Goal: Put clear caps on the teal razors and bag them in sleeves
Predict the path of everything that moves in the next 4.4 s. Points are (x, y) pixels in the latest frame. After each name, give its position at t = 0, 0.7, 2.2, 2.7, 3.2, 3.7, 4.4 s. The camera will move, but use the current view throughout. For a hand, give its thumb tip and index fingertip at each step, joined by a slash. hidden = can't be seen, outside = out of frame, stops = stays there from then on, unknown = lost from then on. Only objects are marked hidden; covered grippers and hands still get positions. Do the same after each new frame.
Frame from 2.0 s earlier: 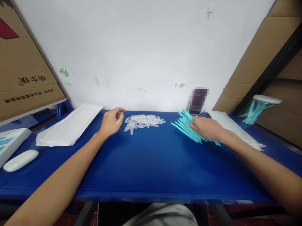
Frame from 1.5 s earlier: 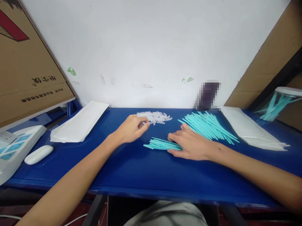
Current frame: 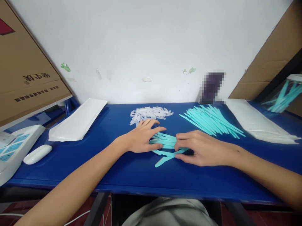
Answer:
bunch of teal razors: (169, 144) (168, 147) (168, 148) (168, 148) (168, 148) (168, 149) (168, 151)
left hand: (163, 146)/(167, 130) (153, 131)/(152, 131) (158, 143)/(146, 143) (160, 142)/(142, 138) (156, 138)/(137, 136) (154, 135)/(137, 135) (155, 132)/(139, 136)
right hand: (177, 155)/(181, 155) (175, 154)/(171, 150) (174, 150)/(168, 151) (174, 149)/(165, 145) (173, 163)/(168, 160) (172, 155)/(169, 154) (174, 148)/(170, 148)

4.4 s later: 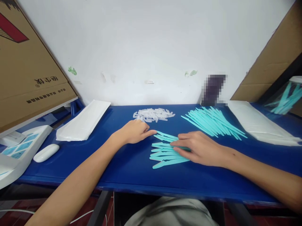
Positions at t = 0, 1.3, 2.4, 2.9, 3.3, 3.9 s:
left hand: (157, 133)/(141, 137) (153, 126)/(157, 123) (156, 129)/(163, 128) stops
right hand: (176, 148)/(172, 148) (190, 127)/(194, 131) (177, 141)/(168, 136) (176, 143)/(169, 138) (176, 147)/(166, 141) (176, 152)/(165, 145)

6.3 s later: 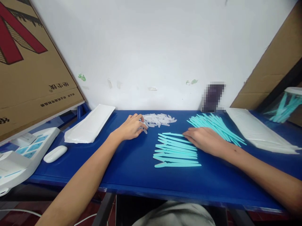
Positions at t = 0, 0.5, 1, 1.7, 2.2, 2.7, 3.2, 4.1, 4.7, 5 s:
teal razor: (174, 134) (179, 132) (178, 129) (176, 131) (172, 130) (174, 134) (174, 134) hidden hidden hidden
clear razor cap: (145, 131) (155, 129) (158, 130) (161, 132) (162, 130) (164, 133) (164, 133) hidden hidden hidden
clear razor cap: hidden hidden hidden hidden hidden hidden (146, 125) (155, 133) (162, 134) (162, 134)
left hand: (143, 129)/(147, 131) (153, 130)/(157, 127) (159, 129)/(158, 131) (158, 131)/(159, 133) (159, 130)/(160, 132) (147, 127)/(149, 126) (146, 126)/(148, 125) (153, 132)/(154, 134) (158, 135)/(160, 136) (159, 135)/(161, 137)
right hand: (186, 136)/(186, 139) (190, 133)/(193, 137) (190, 131)/(191, 135) (192, 133)/(184, 132) (183, 132)/(176, 132) (184, 138)/(180, 137) (184, 140)/(188, 142) (186, 133)/(186, 135) (182, 136)/(182, 138) (181, 136)/(180, 138)

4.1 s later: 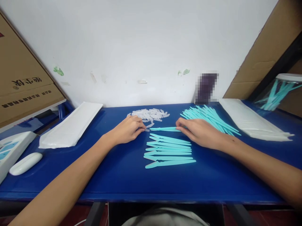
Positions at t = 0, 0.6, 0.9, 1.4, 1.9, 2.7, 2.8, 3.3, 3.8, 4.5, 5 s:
teal razor: hidden hidden hidden hidden (168, 137) (169, 124) (169, 126) (168, 132) (166, 133) (167, 135) hidden
clear razor cap: (147, 130) (154, 131) (154, 131) (156, 129) (155, 132) hidden hidden hidden hidden hidden hidden
clear razor cap: hidden hidden hidden hidden (146, 126) (146, 127) (148, 129) (150, 132) (155, 131) (155, 134) hidden
clear razor cap: hidden hidden hidden hidden hidden hidden hidden hidden hidden (138, 124) (146, 131)
left hand: (144, 129)/(145, 132) (149, 131)/(152, 133) (151, 131)/(153, 134) (145, 127)/(153, 126) (143, 127)/(149, 125) (146, 128)/(148, 127) (146, 130)/(149, 127) (146, 131)/(148, 133) (148, 129)/(149, 128) (137, 125)/(138, 123) (144, 132)/(142, 134)
right hand: (178, 128)/(179, 130) (175, 131)/(175, 133) (173, 132)/(173, 133) (179, 134)/(184, 136) (178, 138)/(179, 140) (180, 129)/(182, 131) (180, 128)/(180, 130) (178, 129)/(178, 131) (176, 135)/(177, 138) (177, 141)/(178, 143) (179, 140)/(182, 143)

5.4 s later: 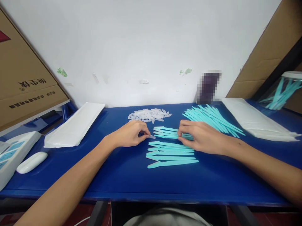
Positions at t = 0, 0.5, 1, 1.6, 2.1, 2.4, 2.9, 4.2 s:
teal razor: hidden hidden hidden hidden hidden hidden (169, 144) (175, 123)
clear razor cap: (152, 137) (152, 135) (152, 134) (152, 134) (155, 135) (158, 132) (157, 137) hidden
clear razor cap: hidden hidden hidden hidden hidden hidden (135, 122) (152, 131)
left hand: (148, 137)/(151, 139) (147, 135)/(149, 137) (148, 136)/(150, 137) (147, 135)/(149, 137) (151, 136)/(153, 138) (156, 135)/(157, 133) (136, 125)/(135, 124) (152, 133)/(150, 133)
right hand: (181, 137)/(181, 140) (181, 133)/(180, 135) (180, 133)/(180, 135) (181, 132)/(181, 135) (178, 134)/(178, 137) (177, 135)/(177, 136) (177, 144)/(176, 147) (184, 124)/(178, 122)

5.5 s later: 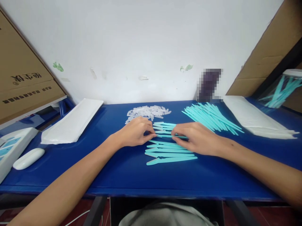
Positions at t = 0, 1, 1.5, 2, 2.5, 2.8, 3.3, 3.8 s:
clear razor cap: hidden (146, 129) (151, 136) (151, 136) (152, 137) (153, 137) (157, 137) (158, 138)
left hand: (156, 136)/(155, 136) (142, 130)/(145, 130) (150, 139)/(149, 140) (149, 137)/(149, 138) (149, 138)/(148, 139) (150, 138)/(149, 140) (150, 128)/(149, 130) (143, 123)/(146, 116)
right hand: (176, 137)/(177, 142) (178, 140)/(179, 144) (181, 143)/(184, 145) (185, 143)/(183, 145) (185, 142)/(182, 143) (183, 141)/(180, 143) (180, 136)/(182, 138) (181, 153)/(179, 150)

